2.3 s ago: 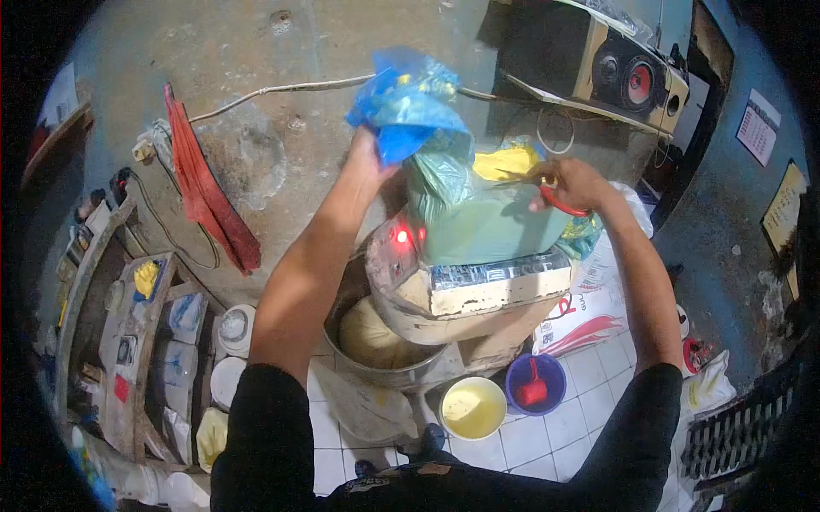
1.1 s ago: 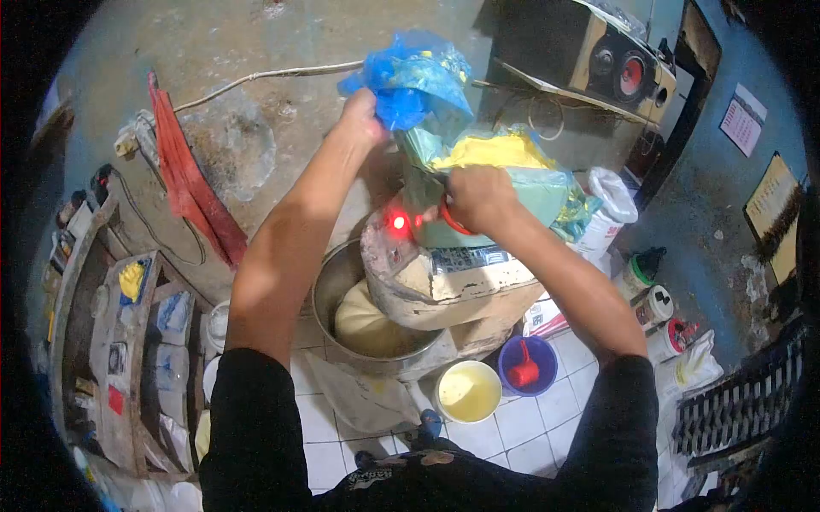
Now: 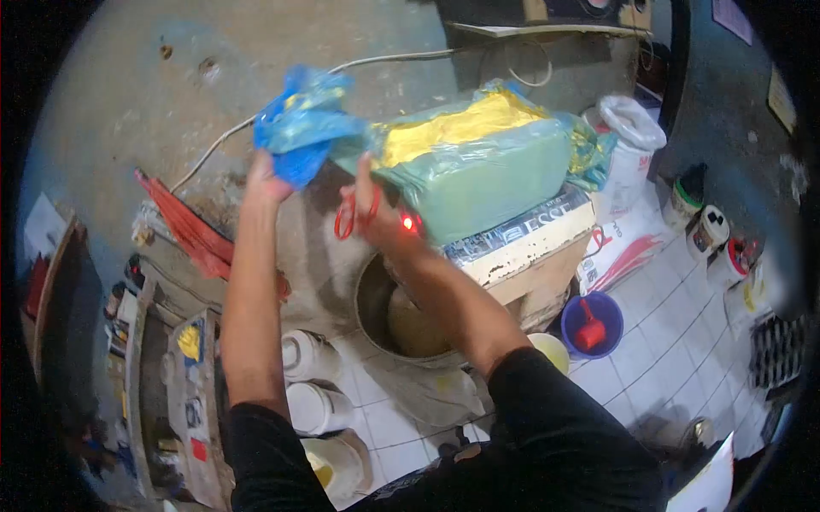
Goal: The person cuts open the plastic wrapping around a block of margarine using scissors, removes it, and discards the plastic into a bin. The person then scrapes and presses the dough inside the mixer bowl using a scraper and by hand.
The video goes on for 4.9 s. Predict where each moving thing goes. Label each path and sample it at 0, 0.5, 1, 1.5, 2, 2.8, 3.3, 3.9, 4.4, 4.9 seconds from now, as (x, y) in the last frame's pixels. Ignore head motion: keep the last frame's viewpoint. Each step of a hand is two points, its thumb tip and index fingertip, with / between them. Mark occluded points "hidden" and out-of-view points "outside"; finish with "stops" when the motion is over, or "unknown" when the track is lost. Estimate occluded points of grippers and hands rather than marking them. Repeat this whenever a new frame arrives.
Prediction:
red-handled scissors: (356, 202) (349, 197) (335, 182) (336, 161) (346, 147) (454, 434) (335, 459) (220, 499) (208, 497) (213, 494)
blue plastic wrapping: (305, 125) (311, 113) (315, 80) (307, 85) (309, 113) (273, 478) (259, 508) outside (178, 506) outside
left hand: (288, 123)/(307, 118) (283, 111)/(305, 112) (286, 77)/(307, 76) (276, 85)/(295, 82) (269, 107)/(285, 101) (277, 490)/(269, 484) outside outside (185, 506)/(182, 509) outside
right hand: (375, 158)/(349, 191) (375, 155)/(336, 186) (357, 142)/(326, 167) (368, 114)/(334, 131) (373, 86)/(337, 102) (442, 450)/(457, 443) (328, 472)/(323, 462) (210, 508)/(204, 501) (198, 505)/(189, 498) (199, 492)/(194, 488)

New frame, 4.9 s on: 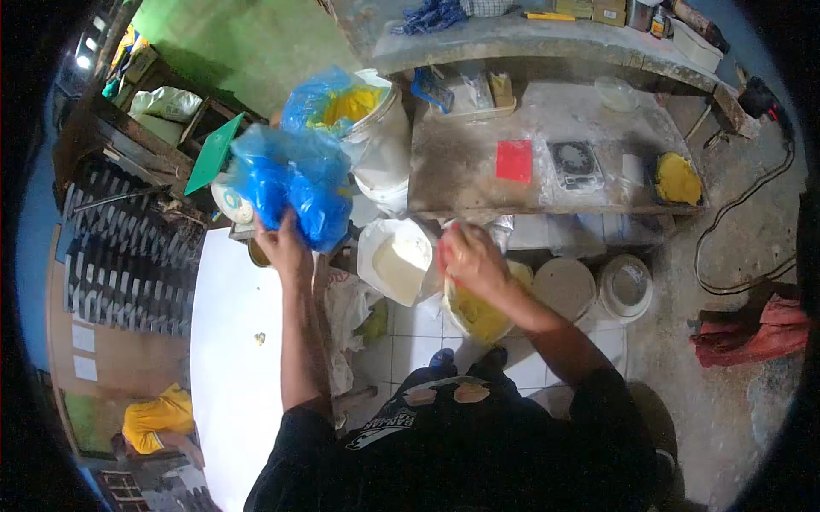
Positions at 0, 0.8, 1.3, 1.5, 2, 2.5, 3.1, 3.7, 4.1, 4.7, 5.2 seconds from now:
red-handled scissors: (446, 248) (467, 202) (476, 181) stops
blue plastic wrapping: (292, 186) (441, 222) (497, 367) (503, 423) outside outside outside outside outside outside outside
left hand: (291, 206)/(281, 192) (412, 219)/(433, 206) (433, 333)/(463, 353) (470, 359)/(487, 376) outside outside outside outside outside outside outside
right hand: (445, 247)/(451, 237) (440, 230)/(441, 204) (529, 410)/(552, 395) outside outside outside outside outside outside outside outside

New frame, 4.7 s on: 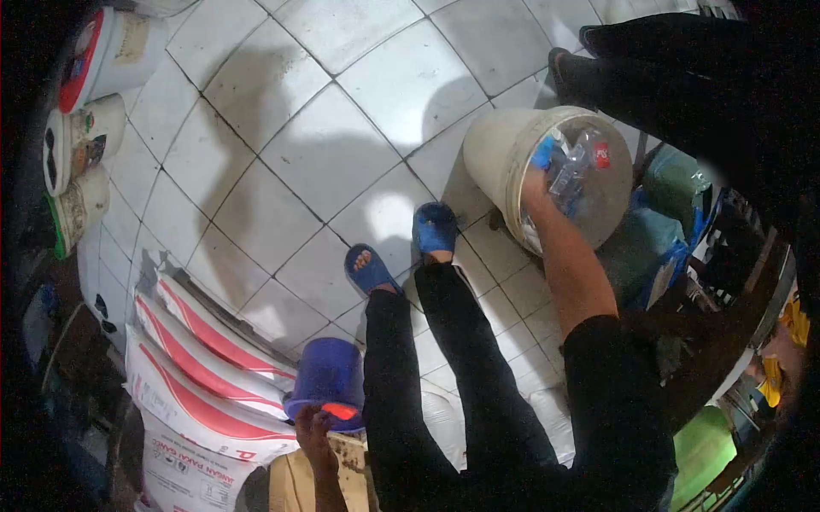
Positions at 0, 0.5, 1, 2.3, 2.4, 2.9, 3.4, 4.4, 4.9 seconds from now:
blue plastic wrapping: (547, 154) (558, 164) (556, 210) stops
red plastic dough scraper: (526, 503) (526, 503) (526, 503) (526, 503) (526, 503) (526, 503) (526, 503) (522, 511) outside
left hand: (318, 414)/(313, 405) (301, 453)/(297, 442) (305, 481)/(302, 469) (526, 491)/(525, 487) (538, 478)/(538, 476) (535, 487)/(535, 484) outside outside outside
right hand: (512, 180)/(516, 174) (554, 206)/(558, 191) outside (532, 469)/(532, 460) (531, 468)/(528, 462) (492, 475)/(484, 470) (479, 488)/(477, 484) outside outside

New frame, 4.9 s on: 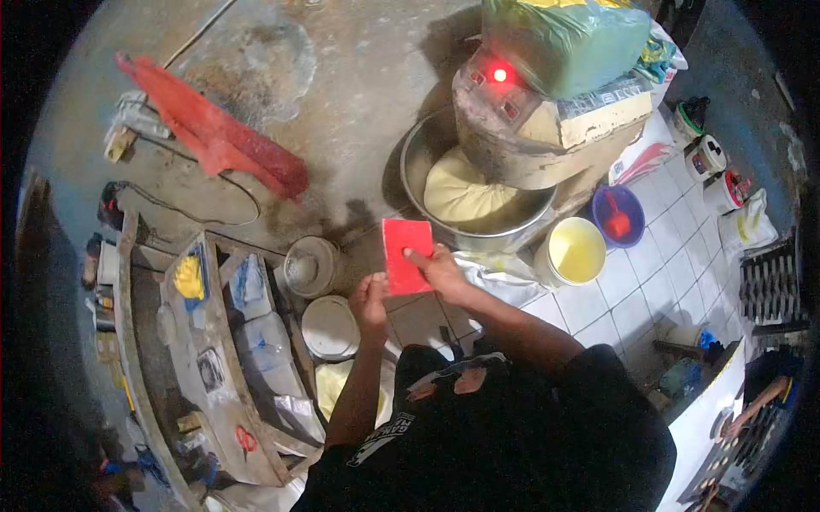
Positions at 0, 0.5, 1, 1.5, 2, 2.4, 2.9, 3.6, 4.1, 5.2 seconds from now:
red plastic dough scraper: (409, 256) (461, 214) (427, 192) (441, 210) (442, 209) (443, 207) (445, 205) hidden hidden (491, 211)
left hand: (376, 278)/(383, 277) (360, 301)/(361, 303) (343, 265)/(347, 266) (346, 282)/(352, 282) (350, 274)/(356, 275) (345, 270)/(350, 270) (346, 262)/(348, 264) (345, 257)/(349, 262) (347, 261)/(351, 262) (341, 264)/(345, 263)
right hand: (408, 255)/(407, 253) (449, 207)/(449, 204) (425, 177)/(421, 182) (435, 196)/(434, 200) (465, 220)/(467, 222) (482, 225)/(486, 221) (433, 189)/(434, 195) (479, 219)/(483, 224) (496, 219)/(501, 225) (488, 203)/(486, 205)

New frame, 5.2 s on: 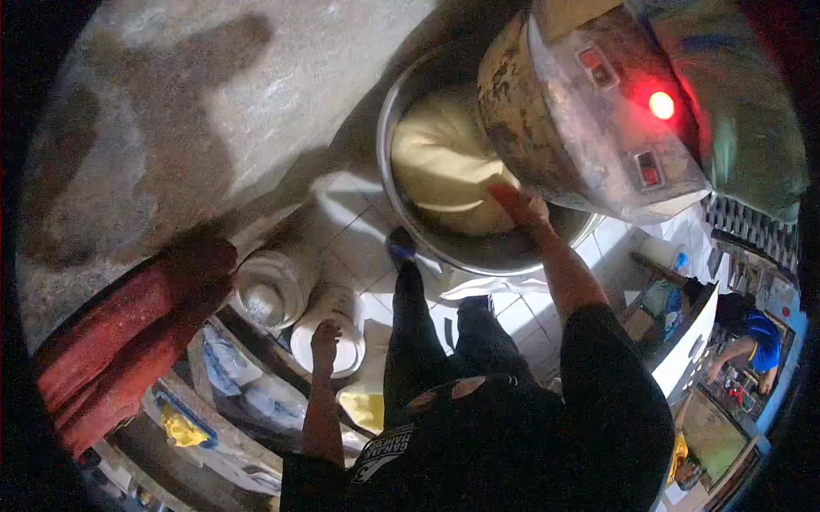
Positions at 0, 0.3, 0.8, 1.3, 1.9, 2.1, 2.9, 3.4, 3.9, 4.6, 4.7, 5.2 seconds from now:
red plastic dough scraper: (510, 201) (421, 208) (453, 196) (416, 205) (458, 199) (506, 203) (456, 191) (450, 162) (431, 170) (451, 255) (450, 272) (352, 426)
left hand: (333, 328)/(336, 321) (341, 324)/(341, 315) (342, 322)/(344, 317) (337, 321)/(337, 311) (338, 326)/(339, 316) (331, 324)/(335, 317) (344, 317)/(346, 312) (333, 322)/(331, 315) (338, 327)/(341, 322) (468, 333)/(459, 308) (495, 345)/(483, 318) (369, 489)/(359, 486)
right hand: (507, 195)/(499, 190) (426, 203)/(421, 200) (459, 193)/(456, 191) (407, 199)/(407, 196) (467, 191)/(459, 194) (503, 201)/(507, 199) (452, 187)/(458, 192) (446, 176)/(446, 166) (450, 179)/(442, 168) (495, 298)/(490, 277) (497, 334)/(491, 314) (542, 363)/(539, 350)

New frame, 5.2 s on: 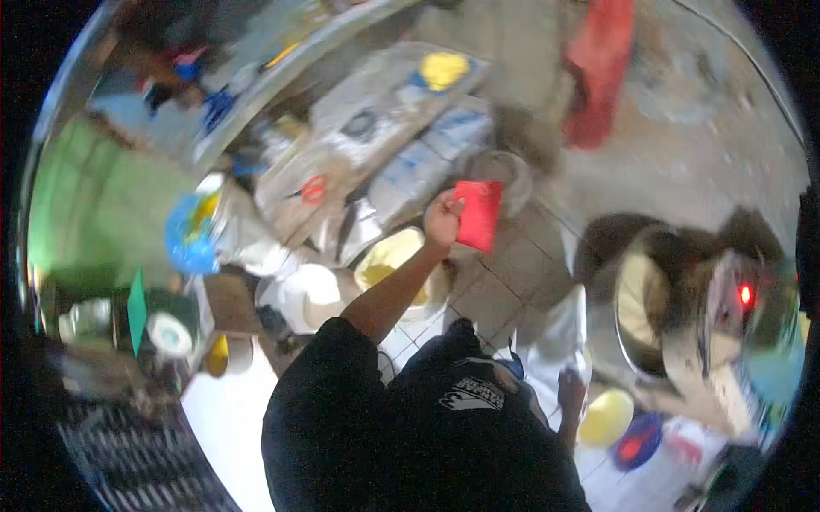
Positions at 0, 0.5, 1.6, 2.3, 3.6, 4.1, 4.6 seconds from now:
red plastic dough scraper: (477, 214) (310, 159) (331, 152) (331, 152) hidden hidden hidden
left hand: (460, 202)/(461, 195) (315, 160)/(307, 161) (500, 263)/(499, 267) (486, 250)/(489, 254) (501, 254)/(505, 252) (503, 261)/(506, 262) (520, 261)/(520, 263)
right hand: (563, 373)/(566, 371) (523, 408)/(525, 408) (628, 300)/(633, 296) (609, 294)/(610, 293) (623, 292)/(625, 289) (655, 315)/(654, 314) (617, 327)/(623, 327)

